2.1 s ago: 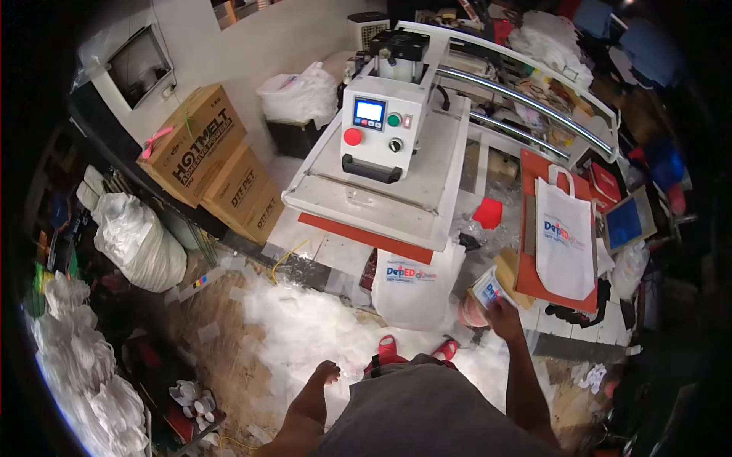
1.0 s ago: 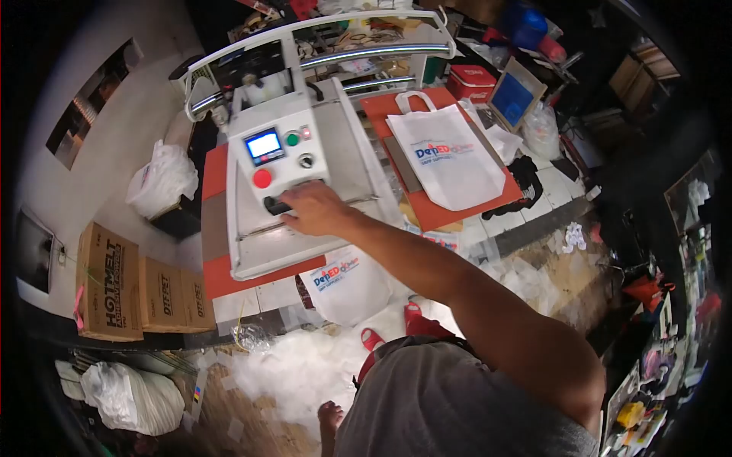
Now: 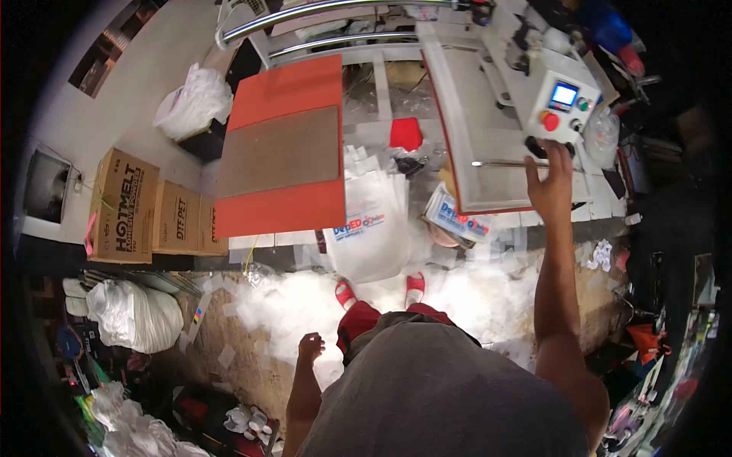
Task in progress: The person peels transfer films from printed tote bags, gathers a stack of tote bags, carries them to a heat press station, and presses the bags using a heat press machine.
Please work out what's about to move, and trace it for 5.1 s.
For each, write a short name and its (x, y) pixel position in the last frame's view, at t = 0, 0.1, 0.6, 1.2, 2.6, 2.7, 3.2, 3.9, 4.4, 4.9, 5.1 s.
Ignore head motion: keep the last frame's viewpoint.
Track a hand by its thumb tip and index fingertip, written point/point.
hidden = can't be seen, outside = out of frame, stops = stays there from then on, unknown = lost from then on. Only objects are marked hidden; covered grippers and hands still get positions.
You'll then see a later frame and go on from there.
white heat press head with control panel: (526, 120) (522, 138) stops
white DepED tote bag: (368, 228) (368, 228) (368, 228) (368, 228) (380, 249) (378, 249) (375, 277) (221, 83) (269, 161) stops
clear transfer film: (359, 225) (359, 225) hidden hidden hidden hidden (370, 269) (226, 57) (269, 152) stops
left hand: (320, 333)/(320, 332) (311, 329)/(311, 327) (260, 349)/(263, 347) (270, 314)/(272, 314) (300, 389)/(301, 388) (305, 385)/(305, 382) (333, 305)/(339, 301) (161, 172)/(158, 155) (224, 199)/(224, 188) stops
right hand: (534, 154)/(541, 138) (498, 194)/(503, 179) (379, 238)/(386, 236) (531, 143)/(537, 141) (393, 245)/(406, 238) (398, 244)/(405, 238) (412, 295)/(408, 288) (300, 138)/(294, 121) (316, 192)/(317, 179) (318, 190)/(323, 176) (316, 189)/(323, 177)

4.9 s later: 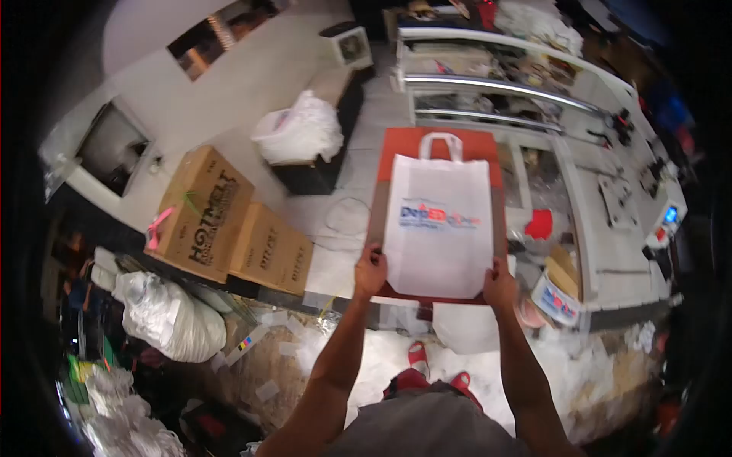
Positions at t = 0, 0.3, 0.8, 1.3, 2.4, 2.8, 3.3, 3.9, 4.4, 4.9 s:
white heat press head with control panel: (623, 211) (623, 211) (623, 211) (623, 211) (623, 211) (622, 218) (578, 208) (460, 198) (429, 189) (429, 189)
left hand: (383, 254)/(377, 243) (384, 254)/(378, 244) (379, 253)/(375, 245) (363, 354)/(362, 356) (421, 400)/(418, 399) (419, 394)/(416, 395) (436, 400)/(434, 400) (447, 433)/(446, 432) (465, 452)/(466, 452) (502, 407)/(497, 404)
right hand: (489, 268)/(495, 256) (488, 268)/(496, 258) (503, 270)/(505, 268) (643, 305)/(642, 302) (650, 250)/(656, 256) (646, 251)/(652, 254) (616, 264)/(621, 248) (519, 264)/(515, 243) (568, 293)/(569, 287) (634, 231)/(635, 227)

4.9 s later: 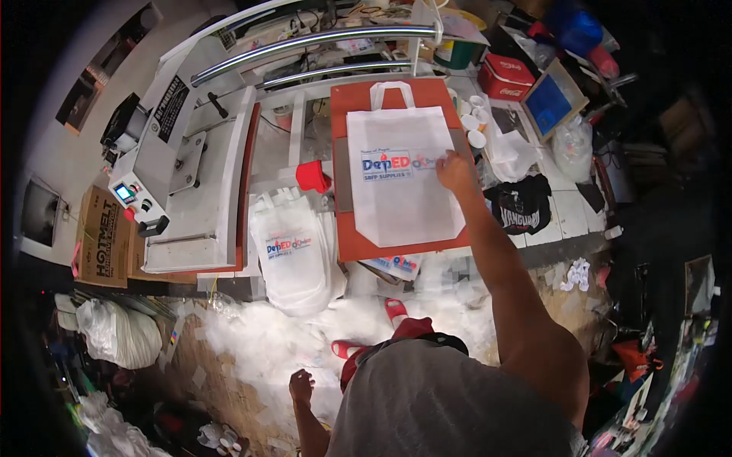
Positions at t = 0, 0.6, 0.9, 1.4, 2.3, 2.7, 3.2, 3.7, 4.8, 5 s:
white DepED tote bag: (403, 174) (403, 174) (403, 174) (403, 174) (396, 229) (317, 358) outside outside (337, 400) (354, 294)
clear transfer film: (400, 165) (400, 163) (399, 164) (341, 369) hidden hidden hidden hidden hidden hidden
left hand: (306, 372)/(305, 368) (326, 387)/(325, 385) (321, 385)/(320, 384) (314, 369)/(314, 367) (360, 268)/(361, 259) (305, 392)/(299, 384) outside outside (310, 414)/(307, 407) (321, 293)/(316, 271)
right hand: (440, 158)/(445, 153) (429, 152)/(442, 143) (428, 150)/(434, 147) (386, 239)/(389, 216) (397, 307)/(385, 307) (363, 355)/(357, 351) (345, 408)/(343, 403) (379, 400)/(384, 398) (385, 352)/(384, 355) (415, 274)/(391, 264)

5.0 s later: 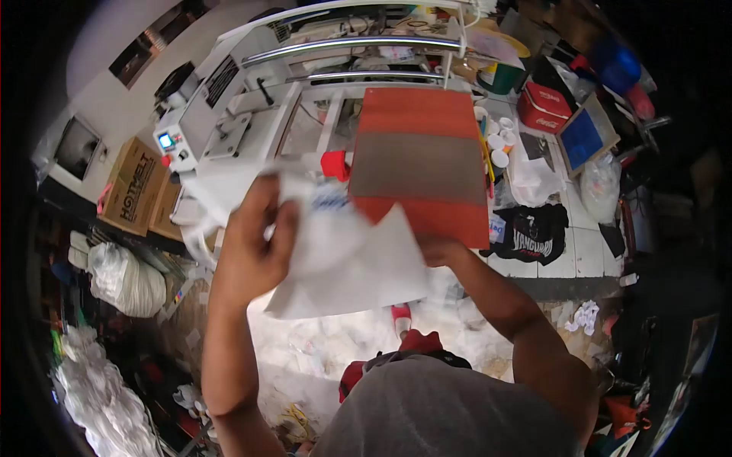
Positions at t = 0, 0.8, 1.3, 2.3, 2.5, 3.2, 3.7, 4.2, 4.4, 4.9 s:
white DepED tote bag: (332, 246) (415, 184) (413, 137) (421, 170) (421, 170) (413, 165) stops
white DepED tote bag: (304, 234) (304, 234) (304, 234) (304, 234) (304, 234) (304, 234) (315, 240) (307, 248) (303, 276) (279, 137)
left hand: (289, 209)/(289, 191) (365, 183)/(358, 175) (387, 62)/(402, 49) (374, 164)/(369, 153) (372, 176)/(364, 165) (304, 282)/(301, 275) (286, 413)/(284, 417) (269, 331)/(274, 336) (272, 303)/(280, 304) (181, 127)/(189, 114)
right hand: (394, 247)/(377, 238) (470, 181)/(470, 179) (466, 99)/(462, 106) (464, 155)/(466, 146) (466, 156)/(468, 148) (355, 267)/(351, 265) (324, 254)/(337, 253) (326, 269)/(329, 263) (324, 292)/(330, 273) (365, 92)/(353, 88)

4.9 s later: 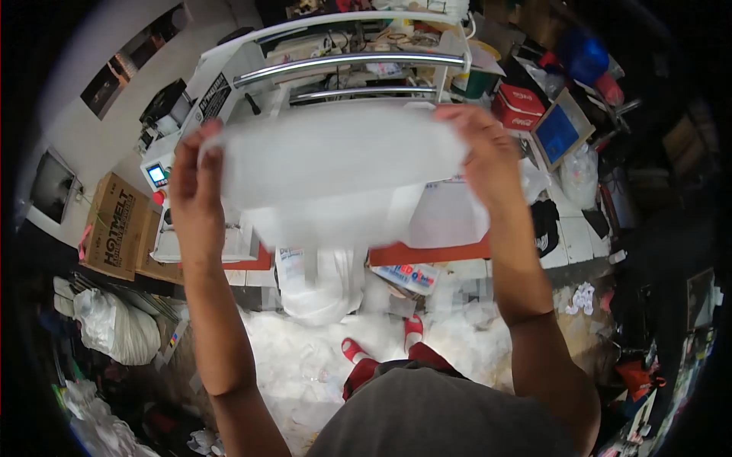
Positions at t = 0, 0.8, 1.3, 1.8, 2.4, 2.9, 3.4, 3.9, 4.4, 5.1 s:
white heat press head with control panel: (177, 160) (177, 160) (177, 160) (161, 195) (233, 181) (381, 164) (441, 162) stops
white DepED tote bag: (337, 166) (446, 182) (445, 174) (404, 183) (404, 183) (404, 183) hidden hidden hidden hidden
left hand: (216, 153)/(220, 136) (392, 225)/(382, 212) (380, 232)/(370, 222) (309, 401)/(304, 399) (297, 402)/(300, 402) (261, 354)/(262, 352) (225, 367)/(227, 366) (214, 381)/(215, 383) (216, 381)/(219, 382) (220, 376)/(222, 376)
right hand: (461, 124)/(445, 118) (484, 220)/(486, 209) (488, 206)/(491, 203) (177, 224)/(173, 215) (234, 216)/(239, 206) (339, 197)/(356, 197) (340, 223)/(340, 212) (279, 192)/(284, 190) (255, 180)/(259, 176) (273, 326)/(272, 323)

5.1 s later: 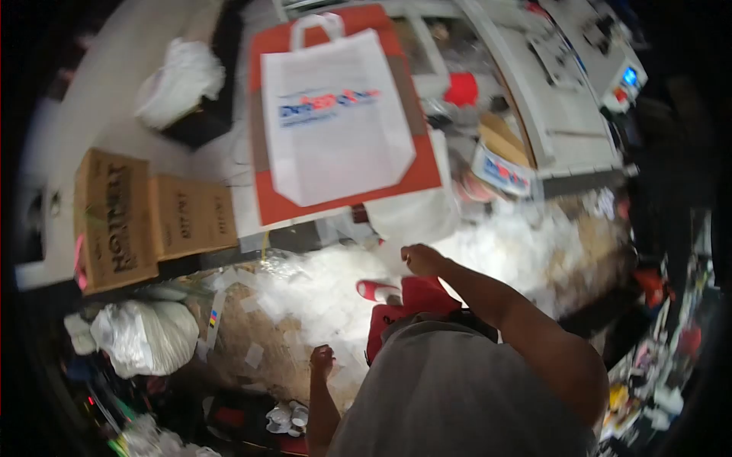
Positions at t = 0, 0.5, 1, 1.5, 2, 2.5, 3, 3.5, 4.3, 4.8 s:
white DepED tote bag: (417, 211) (425, 179) (433, 176) (455, 254) outside (328, 114) stops
left hand: (331, 347)/(330, 345) (354, 356)/(352, 355) (374, 298)/(377, 298) (408, 259)/(391, 244) unknown
right hand: (410, 260)/(406, 257) (435, 192)/(444, 189) (435, 211)/(433, 212) (489, 225)/(487, 202) unknown

